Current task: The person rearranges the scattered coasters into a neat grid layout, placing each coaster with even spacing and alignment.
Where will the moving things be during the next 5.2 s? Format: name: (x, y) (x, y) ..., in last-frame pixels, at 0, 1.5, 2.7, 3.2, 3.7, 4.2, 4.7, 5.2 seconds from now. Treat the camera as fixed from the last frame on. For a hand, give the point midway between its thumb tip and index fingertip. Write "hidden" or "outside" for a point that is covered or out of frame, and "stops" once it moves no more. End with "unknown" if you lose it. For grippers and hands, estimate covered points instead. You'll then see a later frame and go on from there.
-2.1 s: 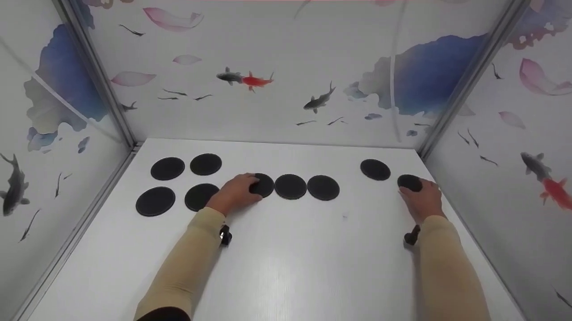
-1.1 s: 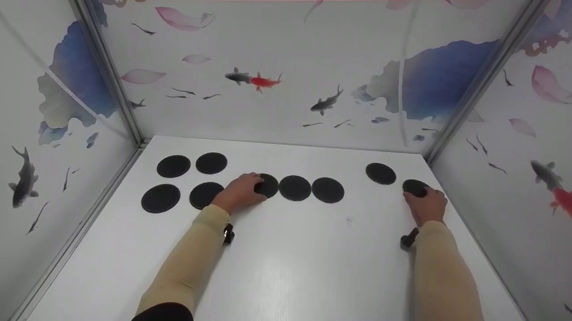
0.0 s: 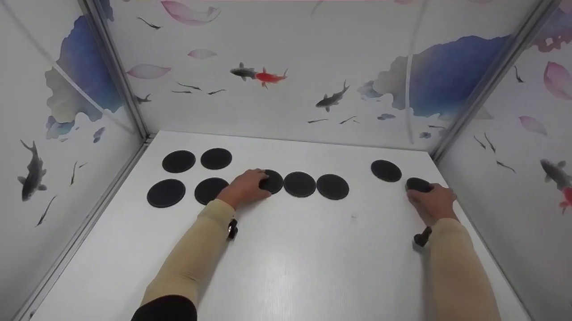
black round coaster: (420, 186) (355, 197) (339, 210) (337, 214) stops
right hand: (421, 190) (357, 201) (341, 212) (339, 217) (340, 218) (339, 218) (340, 216) (340, 204)

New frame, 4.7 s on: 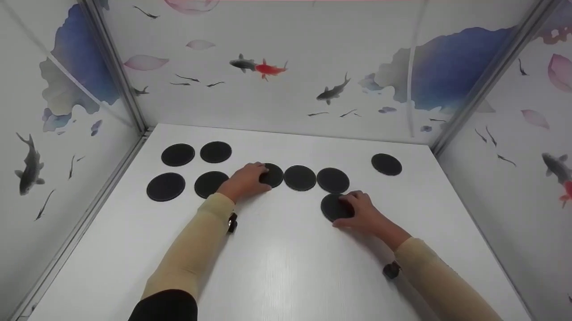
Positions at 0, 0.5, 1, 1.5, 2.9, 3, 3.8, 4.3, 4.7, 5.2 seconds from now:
black round coaster: (212, 185) (212, 185) (212, 185) (212, 185) (213, 186) (213, 185) (233, 185) (249, 189) (263, 193) (282, 198)
right hand: (340, 210) (341, 197) stops

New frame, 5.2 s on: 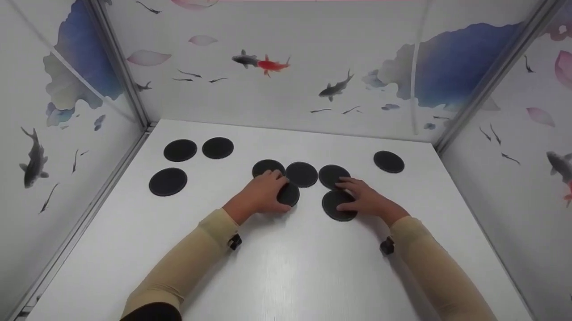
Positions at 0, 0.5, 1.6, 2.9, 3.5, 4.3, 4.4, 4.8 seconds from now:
black round coaster: (283, 194) (296, 198) (302, 201) stops
left hand: (293, 194) (305, 198) (314, 200) (317, 201) (314, 198) (233, 167) (220, 166) (185, 171)

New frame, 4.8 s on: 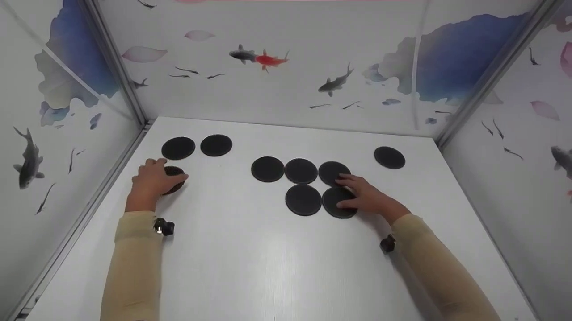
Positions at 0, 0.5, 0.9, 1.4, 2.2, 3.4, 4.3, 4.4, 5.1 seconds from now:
black round coaster: (166, 180) (167, 178) (168, 178) (168, 178) (178, 180) (224, 183) (252, 190) (254, 192) (265, 197)
left hand: (183, 169) (176, 183) (175, 182) (176, 182) (186, 181) (229, 185) (257, 192) (259, 192) (271, 195)

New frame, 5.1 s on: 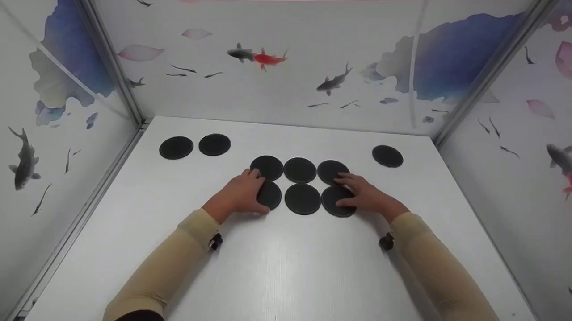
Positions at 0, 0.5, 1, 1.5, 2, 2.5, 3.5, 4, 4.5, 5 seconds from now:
left hand: (271, 194) (273, 195) (274, 195) (274, 196) (274, 196) (265, 180) (186, 149) (187, 149) (188, 151) (186, 156)

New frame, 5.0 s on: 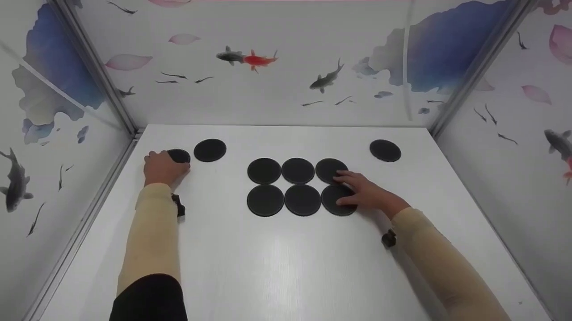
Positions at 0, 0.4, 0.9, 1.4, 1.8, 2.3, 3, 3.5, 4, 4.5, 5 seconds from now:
black round coaster: (175, 159) (183, 162) (200, 167) (224, 180) (234, 195) (244, 210) (257, 226) (262, 233) stops
left hand: (182, 164) (188, 167) (206, 171) (227, 184) (239, 198) (251, 211) (262, 224) (268, 232) (272, 237) stops

